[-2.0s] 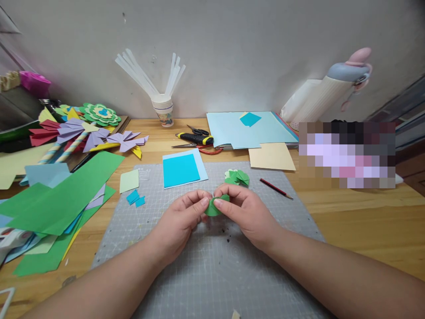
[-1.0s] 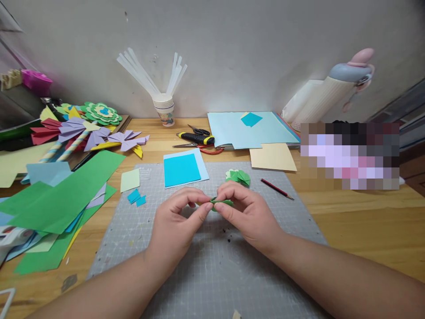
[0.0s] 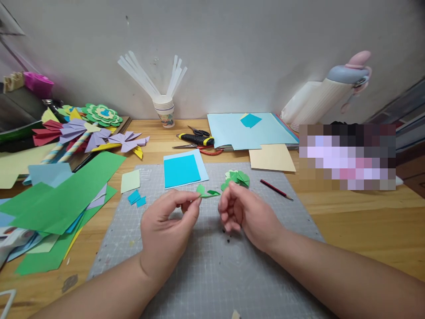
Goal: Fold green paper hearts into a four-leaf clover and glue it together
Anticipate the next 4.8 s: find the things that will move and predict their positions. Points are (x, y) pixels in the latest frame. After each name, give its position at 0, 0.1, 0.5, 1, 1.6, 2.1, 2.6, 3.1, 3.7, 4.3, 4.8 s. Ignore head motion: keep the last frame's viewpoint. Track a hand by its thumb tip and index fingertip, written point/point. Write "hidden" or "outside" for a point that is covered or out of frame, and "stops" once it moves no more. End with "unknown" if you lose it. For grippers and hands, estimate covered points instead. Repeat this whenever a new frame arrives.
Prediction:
green folded paper heart: (207, 192) (210, 195) (216, 196) (215, 196) (214, 202) stops
left hand: (195, 201)/(199, 201) (198, 203)/(201, 203) (207, 202)/(206, 203) (210, 197)/(207, 203) (213, 199)/(207, 208) (211, 199)/(206, 210) (211, 199)/(205, 209) (213, 202)/(206, 211) (212, 204)/(203, 213) (212, 202)/(206, 221) (217, 203)/(207, 223)
right hand: (229, 184)/(223, 204) (224, 186)/(219, 210) (220, 194)/(228, 210) (218, 200)/(227, 216) (214, 206)/(223, 222) (213, 206)/(222, 221) (213, 208)/(224, 222) (213, 208)/(225, 224) (214, 209)/(225, 222) (215, 203)/(222, 213) (214, 202)/(220, 212)

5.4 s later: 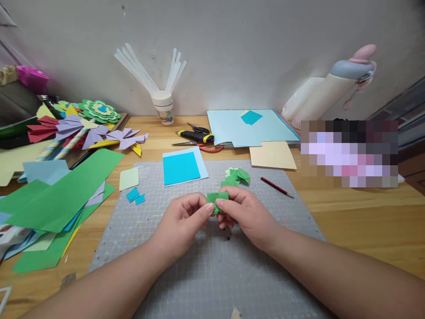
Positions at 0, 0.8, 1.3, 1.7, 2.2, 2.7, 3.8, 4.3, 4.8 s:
green folded paper heart: (216, 200) (211, 194) (211, 196) (211, 197) (208, 199) (210, 205) (208, 211) (208, 203) (237, 171)
left hand: (219, 204)/(207, 221) (207, 193)/(202, 196) (205, 192)/(201, 196) (204, 192)/(200, 199) (210, 202)/(210, 202) (210, 204)/(213, 207) (210, 208)/(212, 216) (214, 207)/(208, 218) (207, 198)/(205, 195)
right hand: (214, 201)/(221, 211) (219, 190)/(221, 194) (218, 192)/(222, 199) (218, 194)/(222, 201) (218, 198)/(219, 201) (221, 201)/(221, 206) (216, 208)/(216, 213) (217, 201)/(218, 203) (242, 171)/(243, 174)

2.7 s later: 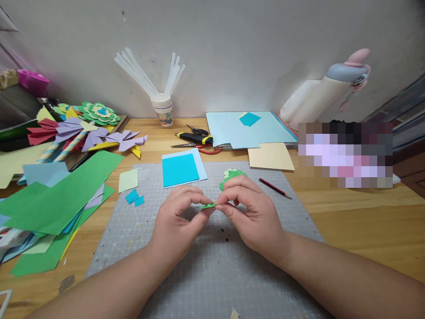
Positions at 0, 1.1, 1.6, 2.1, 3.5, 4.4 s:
green folded paper heart: (208, 206) (206, 212) (206, 204) (235, 172) (188, 187) (196, 192)
green folded paper heart: (242, 175) (242, 175) (242, 175) hidden (206, 191) (206, 192)
left hand: (208, 206)/(211, 208) (208, 209)/(210, 217) (212, 208)/(206, 220) (205, 199)/(204, 196) (190, 183)/(191, 186) (200, 187)/(198, 184)
right hand: (218, 203)/(218, 208) (213, 209)/(214, 214) (215, 203)/(216, 204) (240, 172)/(241, 175) (210, 188)/(214, 194) (207, 190)/(213, 194)

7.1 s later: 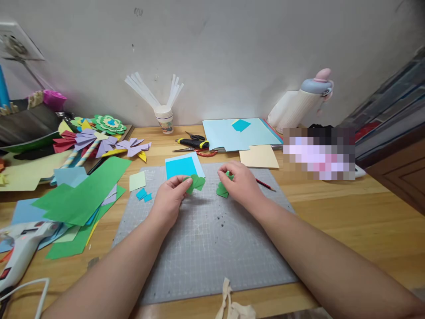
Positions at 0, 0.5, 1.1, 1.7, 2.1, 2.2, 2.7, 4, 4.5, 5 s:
green folded paper heart: (191, 184) (185, 180) (187, 181) (195, 183) (193, 183) (193, 183) (193, 184) (196, 188) (189, 182) (181, 177)
green folded paper heart: (199, 183) (192, 177) (195, 178) (201, 181) (199, 180) (200, 180) (200, 180) (201, 182) (198, 177) (188, 172)
green folded paper heart: (222, 190) (223, 188) (210, 185) (209, 182) (206, 183) (206, 184) (206, 184) (205, 199) (200, 193) (191, 186)
left hand: (193, 179)/(190, 181) (186, 176)/(182, 176) (192, 180)/(187, 178) (197, 182)/(193, 183) (196, 182)/(193, 182) (197, 182)/(193, 183) (197, 182)/(194, 183) (207, 191)/(204, 190) (200, 185)/(201, 185) (190, 177)/(188, 181)
right hand: (221, 173)/(221, 178) (220, 194)/(222, 190) (206, 186)/(210, 184) (205, 183)/(214, 185) (207, 180)/(213, 183) (206, 181)/(212, 184) (206, 181)/(213, 183) (204, 186)/(209, 188) (215, 171)/(212, 177) (226, 176)/(228, 164)

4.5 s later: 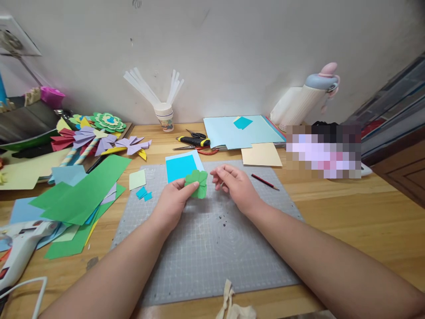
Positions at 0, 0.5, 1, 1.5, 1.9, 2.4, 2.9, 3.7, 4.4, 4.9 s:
green folded paper heart: (191, 180) (182, 175) (182, 175) (186, 178) (187, 179) (187, 179) (188, 180) (191, 183) (188, 179) (188, 179)
green folded paper heart: (200, 175) (189, 170) (190, 171) (196, 173) (197, 174) (198, 174) (199, 175) (202, 177) (198, 174) (198, 173)
green folded paper heart: (201, 191) (192, 184) (193, 184) (197, 188) (199, 190) stops
green folded paper heart: (231, 170) (231, 171) (221, 178) (211, 179) (210, 182) (210, 183) (209, 182) (210, 188) (209, 182) (208, 182)
left hand: (202, 183)/(202, 184) (191, 175)/(189, 179) (192, 175)/(191, 177) (197, 179)/(198, 178) (199, 180)/(200, 180) (199, 181)/(199, 180) (201, 182)/(199, 182) (205, 185)/(204, 185) (199, 181)/(199, 180) (199, 181)/(201, 181)
right hand: (217, 169)/(214, 176) (227, 175)/(230, 162) (213, 180)/(218, 180) (207, 183)/(213, 189) (207, 188)/(214, 192) (206, 189)/(213, 193) (207, 184)/(210, 186) (210, 183)/(214, 187) stops

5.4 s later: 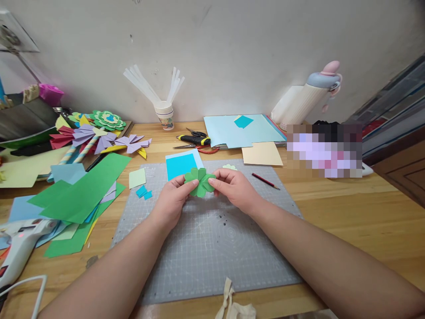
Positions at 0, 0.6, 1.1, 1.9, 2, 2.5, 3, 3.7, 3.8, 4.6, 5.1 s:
right hand: (208, 181)/(213, 187) (210, 179)/(214, 183) (208, 180)/(212, 184) (206, 182)/(214, 190) (206, 183)/(214, 190) (203, 188)/(205, 189) (206, 182)/(209, 185) stops

